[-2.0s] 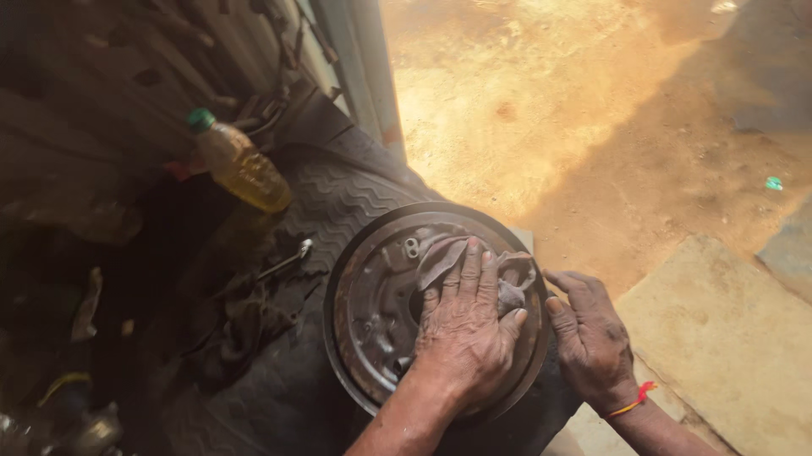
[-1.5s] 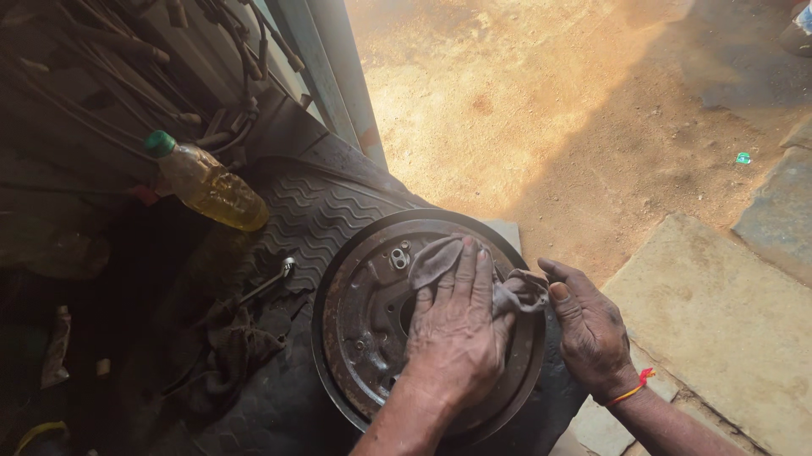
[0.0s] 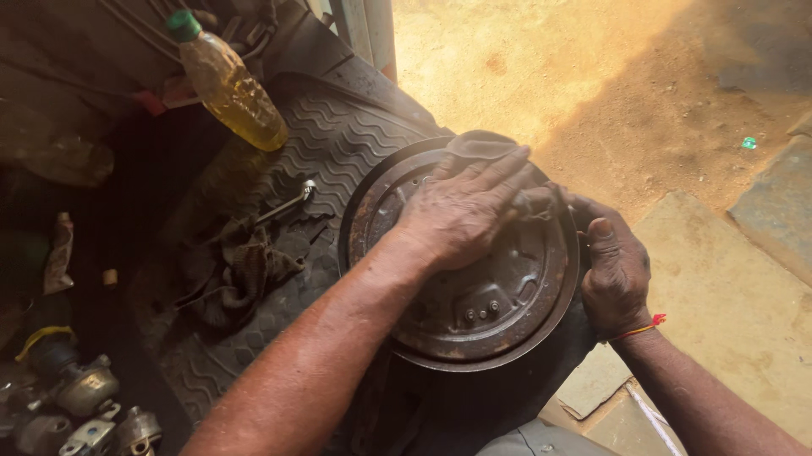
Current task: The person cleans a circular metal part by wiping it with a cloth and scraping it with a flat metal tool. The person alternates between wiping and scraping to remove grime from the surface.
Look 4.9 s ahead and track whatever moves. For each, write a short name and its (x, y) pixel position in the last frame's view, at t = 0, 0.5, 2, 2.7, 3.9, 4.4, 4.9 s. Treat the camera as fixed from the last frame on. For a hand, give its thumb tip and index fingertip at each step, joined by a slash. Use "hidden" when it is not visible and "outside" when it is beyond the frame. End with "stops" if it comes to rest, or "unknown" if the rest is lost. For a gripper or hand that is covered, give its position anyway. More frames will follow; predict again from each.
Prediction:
greyish-pink wiping cloth: (497, 171) (406, 181) (403, 250) (461, 269) (450, 321) (256, 280) (446, 284)
left hand: (530, 212)/(531, 162) (418, 199)/(419, 170) (433, 295)/(414, 234) (493, 336)/(487, 283) (449, 358)/(460, 336) (264, 292)/(282, 271) (485, 314)/(482, 288)
right hand: (602, 221)/(571, 205) (582, 223)/(571, 202) (564, 232)/(566, 202) stops

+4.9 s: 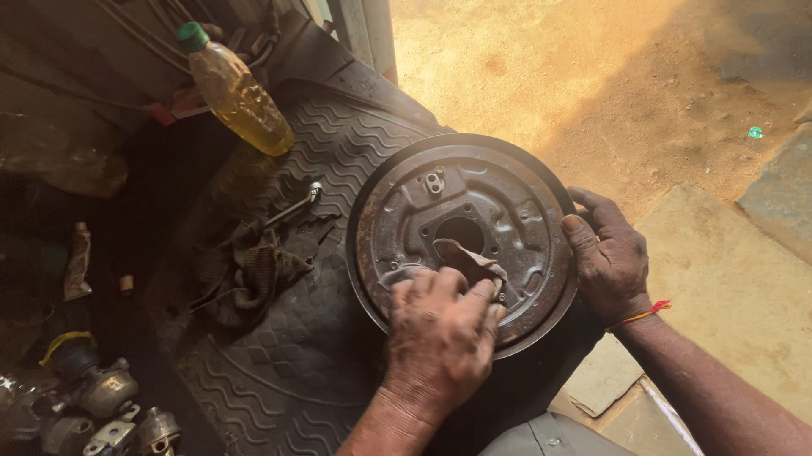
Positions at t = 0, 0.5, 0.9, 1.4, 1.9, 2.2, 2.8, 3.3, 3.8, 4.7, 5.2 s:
greyish-pink wiping cloth: (450, 272) (451, 290) (260, 301) (252, 339) stops
long flat metal blade: (381, 380) (381, 380) (381, 380) (381, 380) (368, 382) (357, 388) (182, 362) (602, 229) (653, 161) (629, 147) (621, 149)
left hand: (489, 302)/(485, 277) (506, 346)/(496, 343) (310, 297)/(291, 291) (381, 382)/(352, 386) (371, 383)/(339, 376) (357, 370)/(348, 366) (233, 416)/(228, 413) (504, 328)/(508, 312) (424, 345)/(350, 286) (449, 363)/(354, 282) (448, 361)/(353, 280)
right hand: (565, 218)/(571, 192) (563, 222)/(569, 197) (563, 220)/(566, 196) (563, 218)/(567, 194) (560, 221)/(569, 196) (563, 221)/(571, 197) (558, 224)/(568, 197) (547, 294)/(524, 268) (558, 231)/(551, 210) (538, 238)/(530, 223) (532, 246)/(528, 234)

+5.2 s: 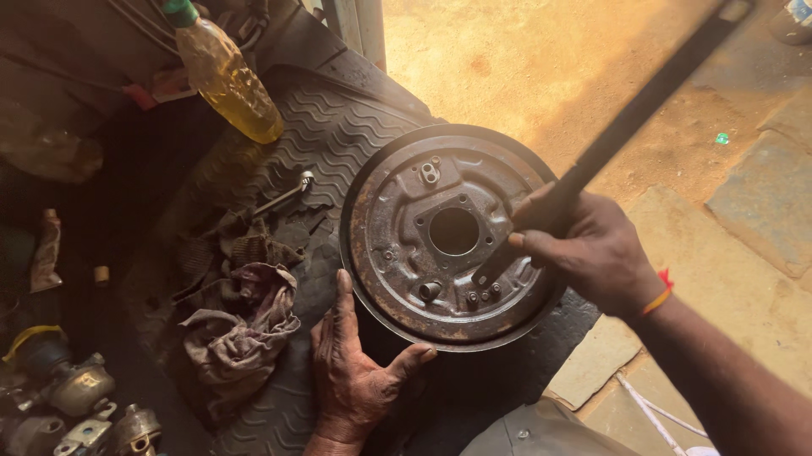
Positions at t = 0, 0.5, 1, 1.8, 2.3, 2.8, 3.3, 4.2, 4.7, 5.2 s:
round metal brake backing plate: (455, 237) (456, 235) (453, 234) (441, 248) (449, 244) (450, 241) (451, 240) (455, 239) (456, 233) (456, 241)
long flat metal blade: (609, 144) (627, 374) (605, 390) (587, 403) (605, 412) (589, 415) (595, 394) (659, 369) (664, 378) (681, 317)
left hand: (433, 356)/(338, 274) (434, 353)/(338, 271) (431, 349)/(338, 270) (468, 353)/(437, 216) (474, 355)/(452, 233) (474, 346)/(452, 231) (476, 346)/(454, 234) (536, 344)/(490, 243) (467, 259)/(430, 194) (481, 204)/(454, 149)
right hand: (518, 242)/(515, 230) (531, 316)/(535, 288) (529, 332)/(523, 307) (518, 344)/(509, 317) (521, 341)/(511, 316) (524, 344)/(513, 319) (519, 328)/(514, 301) (555, 310)/(556, 280) (556, 305)/(554, 277) (563, 286)/(548, 268)

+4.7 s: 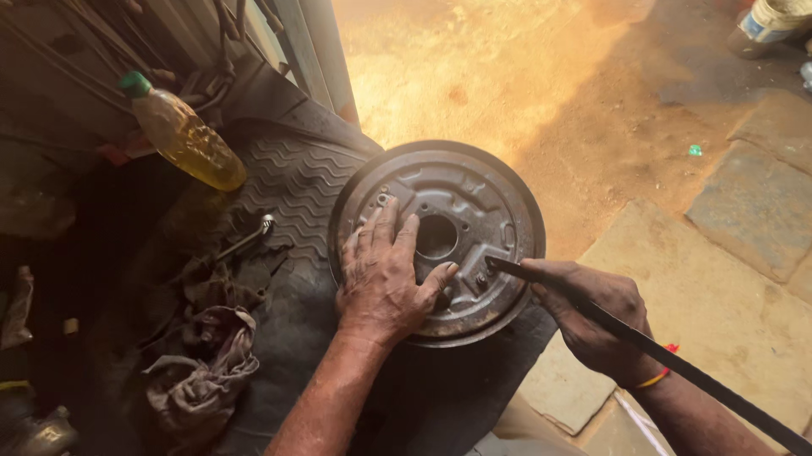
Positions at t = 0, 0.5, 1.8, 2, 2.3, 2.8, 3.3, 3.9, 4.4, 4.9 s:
long flat metal blade: (641, 345) (645, 284) (632, 289) (622, 270) (613, 241) (606, 212) (599, 196) (590, 185) (587, 171) (592, 176)
left hand: (450, 265)/(409, 212) (456, 215)/(425, 171) (458, 214)/(427, 166) (458, 213)/(427, 165) (461, 213)/(430, 165) stops
right hand: (534, 293)/(527, 268) (536, 275)/(520, 261) (545, 279)/(527, 266) (533, 266)/(516, 253) (523, 258)/(507, 252) (516, 243)/(502, 241) (511, 238)/(495, 237) (504, 241)/(492, 240) stops

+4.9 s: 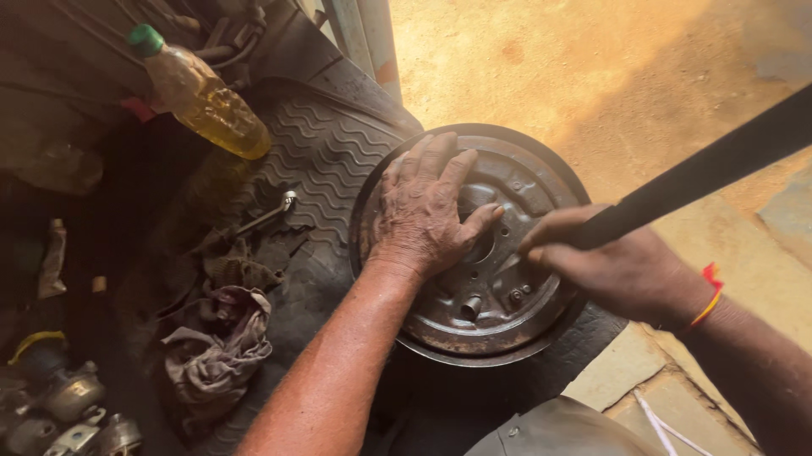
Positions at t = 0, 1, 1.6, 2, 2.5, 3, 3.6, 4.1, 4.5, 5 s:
long flat metal blade: (660, 196) (685, 303) (662, 384) (644, 378) (637, 386) (679, 400) (695, 389) (701, 365) (596, 427) (568, 429)
right hand: (531, 256)/(521, 252) (581, 279)/(564, 261) (569, 314)/(561, 285) (566, 324)/(562, 297) (568, 323)/(563, 292) (576, 321)/(568, 297) (588, 307)/(578, 277) (580, 309)/(563, 284) (548, 369)/(524, 342) (536, 368)/(506, 332)

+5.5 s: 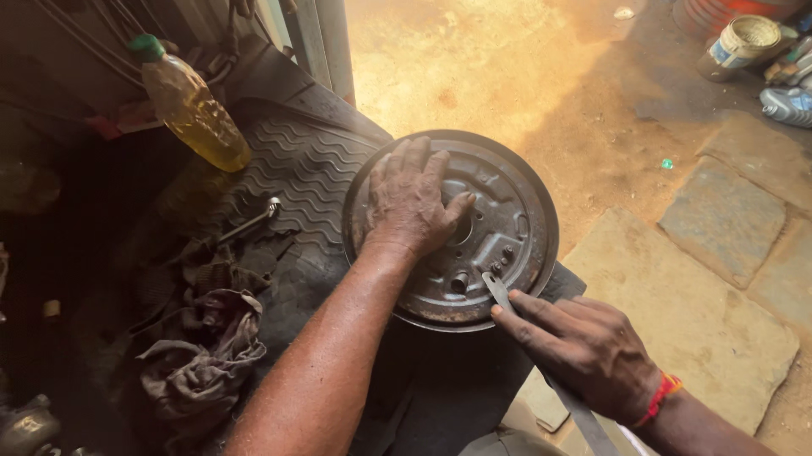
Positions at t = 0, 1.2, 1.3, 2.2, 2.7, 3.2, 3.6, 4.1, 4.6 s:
long flat metal blade: (557, 380) (534, 369) (531, 370) (517, 381) (516, 376) (525, 378) (518, 379) (505, 373) (675, 310)
right hand: (528, 337)/(498, 305) (514, 332)/(486, 296) (511, 326)/(485, 291) (511, 341)/(483, 298) (509, 338)/(485, 295) (509, 331)/(489, 288) (512, 336)/(486, 294) (499, 323)/(484, 282) (574, 258)/(562, 238)

